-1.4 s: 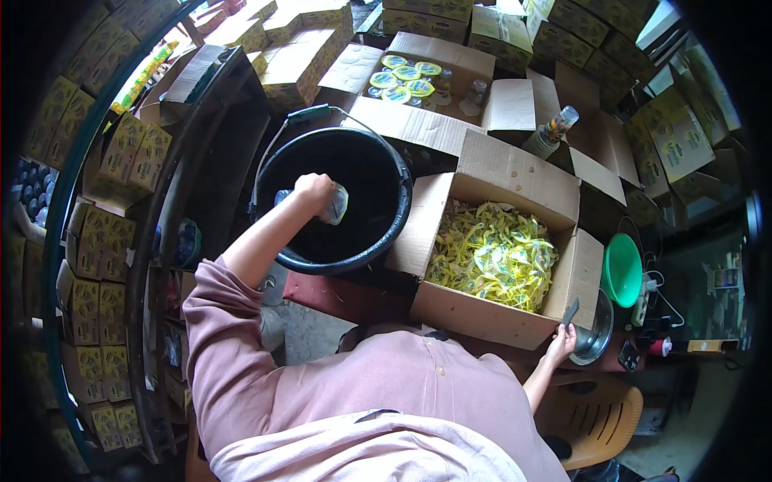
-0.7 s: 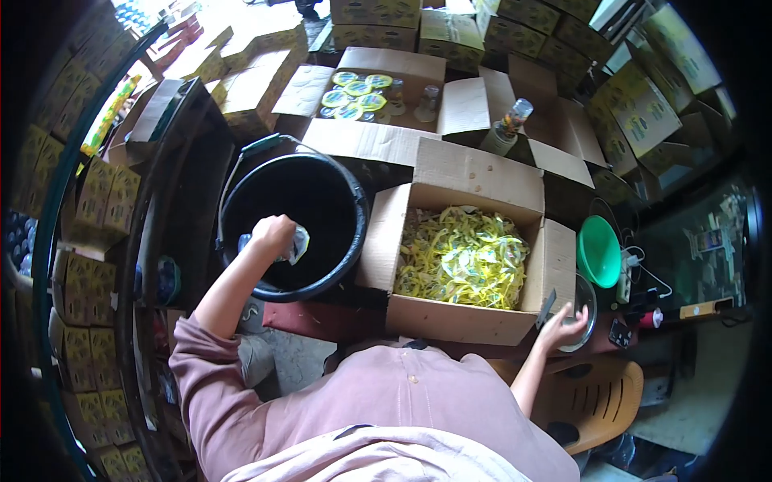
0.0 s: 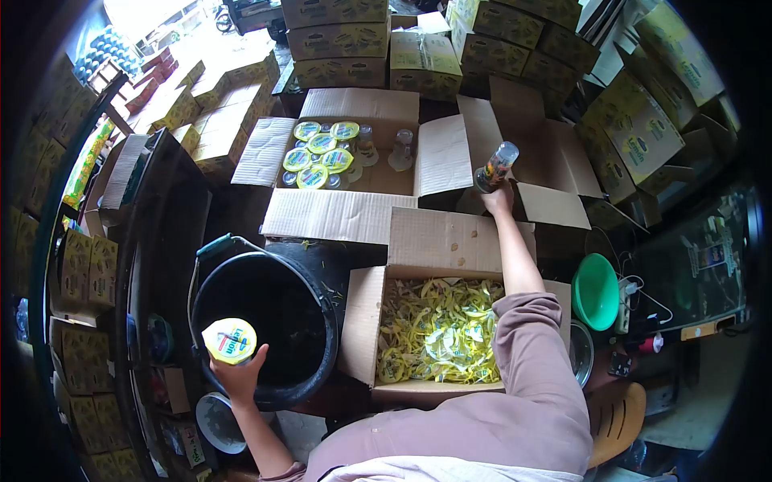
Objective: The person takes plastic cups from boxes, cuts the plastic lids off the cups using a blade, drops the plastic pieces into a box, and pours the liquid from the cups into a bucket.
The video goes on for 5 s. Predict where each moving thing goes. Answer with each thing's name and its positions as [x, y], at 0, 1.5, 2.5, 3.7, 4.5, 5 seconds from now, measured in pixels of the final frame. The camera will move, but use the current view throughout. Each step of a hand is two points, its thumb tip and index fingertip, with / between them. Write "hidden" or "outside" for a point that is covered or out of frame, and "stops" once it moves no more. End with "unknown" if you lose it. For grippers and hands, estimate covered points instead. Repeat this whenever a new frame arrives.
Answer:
plastic cup with yellow lid: [230, 343] [367, 406] [376, 419] [375, 416] [375, 413] [375, 409]
stack of nested empty plastic cups: [495, 170] [469, 323] [468, 347] [396, 341] [398, 339] [400, 334]
left hand: [255, 347]/[227, 336] [358, 413]/[364, 390] [355, 417]/[377, 401] [365, 424]/[369, 399] [365, 422]/[369, 395] [363, 419]/[375, 392]
right hand: [475, 186]/[492, 178] [503, 266]/[498, 230] [495, 295]/[494, 259] [412, 314]/[412, 288] [412, 318]/[412, 289] [410, 320]/[410, 291]

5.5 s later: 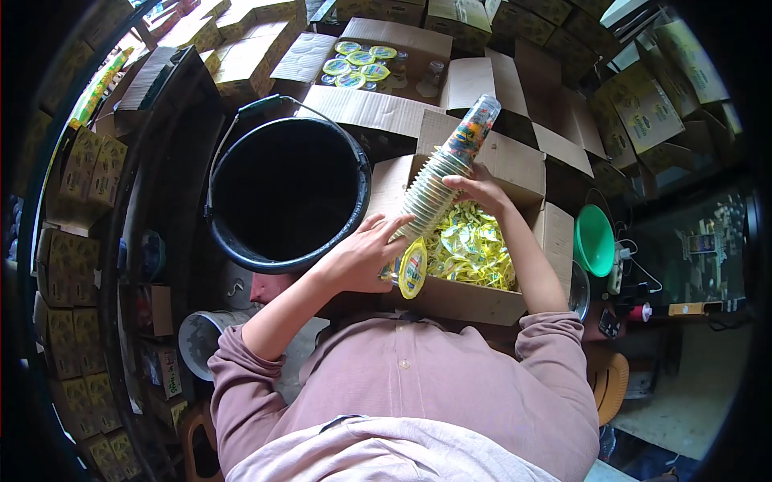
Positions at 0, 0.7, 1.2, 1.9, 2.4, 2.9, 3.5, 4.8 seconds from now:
plastic cup with yellow lid: [403, 269] [404, 263] [407, 257] [410, 256] [406, 240] [414, 270] [417, 270] [420, 260]
left hand: [392, 279]/[403, 247] [394, 273]/[405, 242] [392, 268]/[407, 234] [397, 267]/[409, 234] [399, 261]/[422, 215] [400, 281]/[417, 243] [403, 283]/[416, 246] [406, 269]/[413, 239]

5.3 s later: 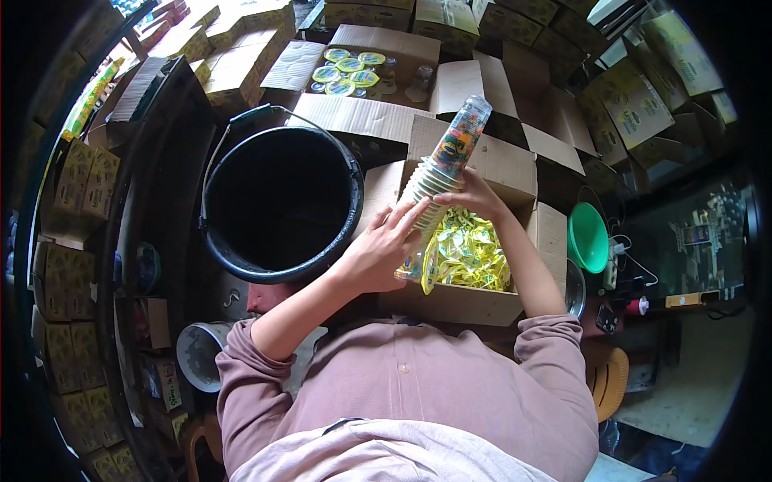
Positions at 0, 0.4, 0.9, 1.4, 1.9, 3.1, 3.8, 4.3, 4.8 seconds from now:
plastic cup with yellow lid: [416, 265] [417, 263] [417, 265] [417, 265] [414, 263] [418, 252] [422, 244] [412, 233] [292, 195]
stack of nested empty plastic cups: [440, 169] [440, 168] [440, 169] [441, 169] [443, 167] [446, 162] [446, 158] [452, 161] [553, 109]
left hand: [403, 274]/[409, 240] [403, 274]/[410, 240] [405, 275]/[409, 241] [404, 275]/[408, 244] [401, 273]/[407, 240] [405, 264]/[420, 219] [409, 260]/[427, 209] [407, 270]/[422, 207] [308, 198]/[286, 177]
right hand: [435, 199]/[430, 175] [435, 199]/[430, 174] [435, 200]/[429, 177] [432, 206]/[428, 178] [431, 207]/[425, 179] [430, 211]/[425, 178] [431, 210]/[426, 174] [432, 215]/[431, 178] [541, 109]/[555, 107]

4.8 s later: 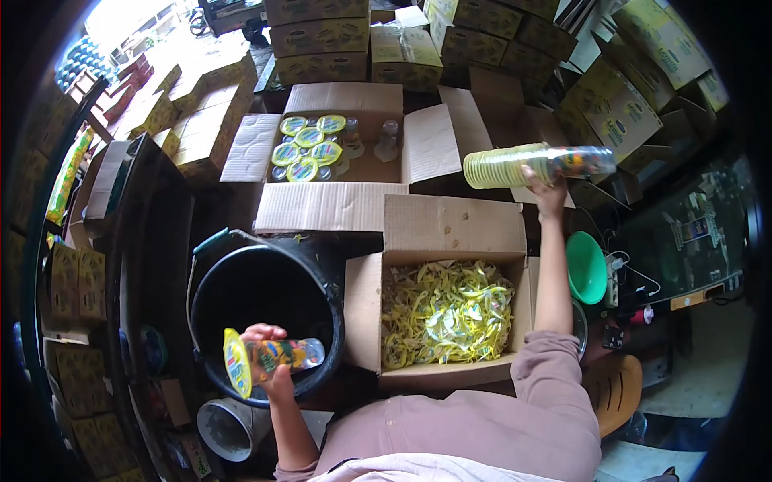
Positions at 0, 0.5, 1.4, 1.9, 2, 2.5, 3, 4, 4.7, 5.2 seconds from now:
plastic cup with yellow lid: [271, 358] [258, 341] [260, 330] [271, 332] [275, 340] [284, 345] [291, 343] [272, 335] [250, 316] [278, 349]
flat metal blade: hidden hidden [536, 345] [546, 333] [513, 313] [275, 359] [275, 359] [458, 356] [542, 374] [572, 364]
stack of nested empty plastic cups: [537, 165] [474, 171] stops
left hand: [287, 364]/[261, 335] [278, 342]/[255, 322] [245, 326]/[254, 316] [288, 351]/[262, 321] [303, 359]/[275, 330] [304, 365]/[281, 329] [312, 367]/[289, 328] [276, 346]/[278, 319] [261, 329]/[249, 299] [286, 363]/[268, 358]
right hand: [523, 169]/[538, 158] [458, 189]/[480, 171] [542, 352]/[542, 355] [541, 345]/[544, 335] [505, 330]/[511, 315] [313, 361]/[284, 363] [315, 364]/[285, 363] [476, 363]/[470, 355] [549, 382]/[550, 373] [576, 374]/[584, 360]

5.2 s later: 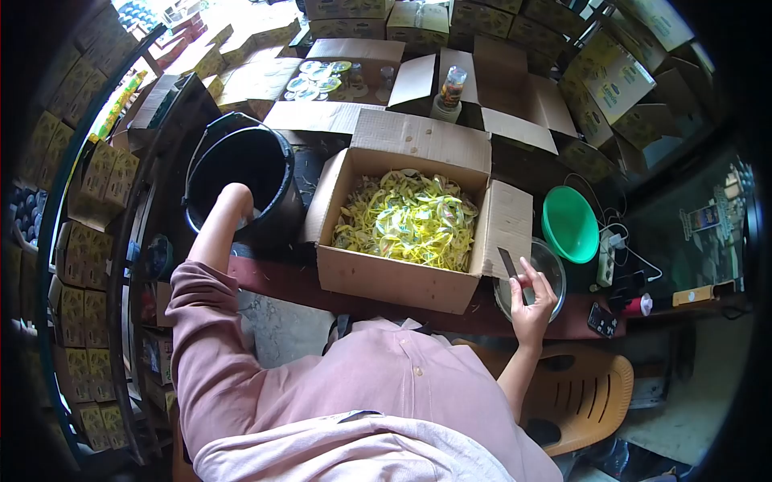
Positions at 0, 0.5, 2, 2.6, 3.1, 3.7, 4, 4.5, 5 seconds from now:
plastic cup with yellow lid: [247, 216] [244, 169] [429, 219] [438, 212] [435, 213] [435, 214] [436, 214] [428, 227] [436, 211]
flat metal blade: [508, 263] [525, 245] [459, 206] [459, 207] [461, 207] [459, 205] [461, 206] [457, 204] [465, 196]
left hand: [248, 227]/[238, 225] [245, 186]/[238, 163] [431, 247]/[421, 191] [434, 238]/[429, 184] [437, 241]/[427, 192] [436, 246]/[433, 202] [434, 243]/[433, 201] [428, 254]/[438, 224] [439, 233]/[439, 189]
right hand: [516, 281]/[523, 260] [528, 261]/[537, 245] [482, 220]/[478, 207] [481, 220]/[476, 209] [481, 215]/[480, 191] [475, 215]/[473, 187] [481, 213]/[480, 183] [468, 210]/[465, 179] [476, 193]/[477, 164]

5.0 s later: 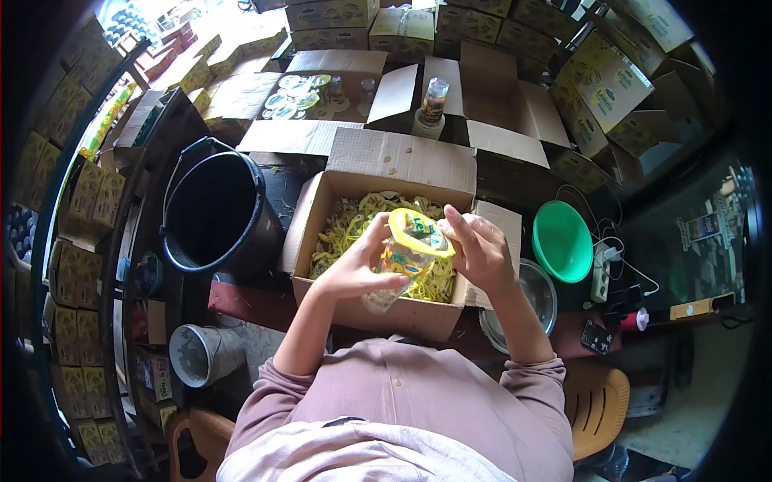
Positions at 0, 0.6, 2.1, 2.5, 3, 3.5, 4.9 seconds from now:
plastic cup with yellow lid: [404, 254] [412, 241] [410, 242] [420, 254] [415, 266] [406, 274] [411, 256]
left hand: [406, 280]/[409, 227] [419, 267]/[402, 218] [419, 271]/[402, 227] [422, 290]/[412, 231] [410, 311]/[434, 267] [387, 295]/[437, 276] [409, 292]/[419, 236]
right hand: [451, 231]/[448, 204] [459, 236]/[458, 206] [468, 234]/[464, 204] [462, 242]/[455, 214] [452, 248]/[447, 220] [446, 242]/[439, 212] [450, 246]/[445, 215]

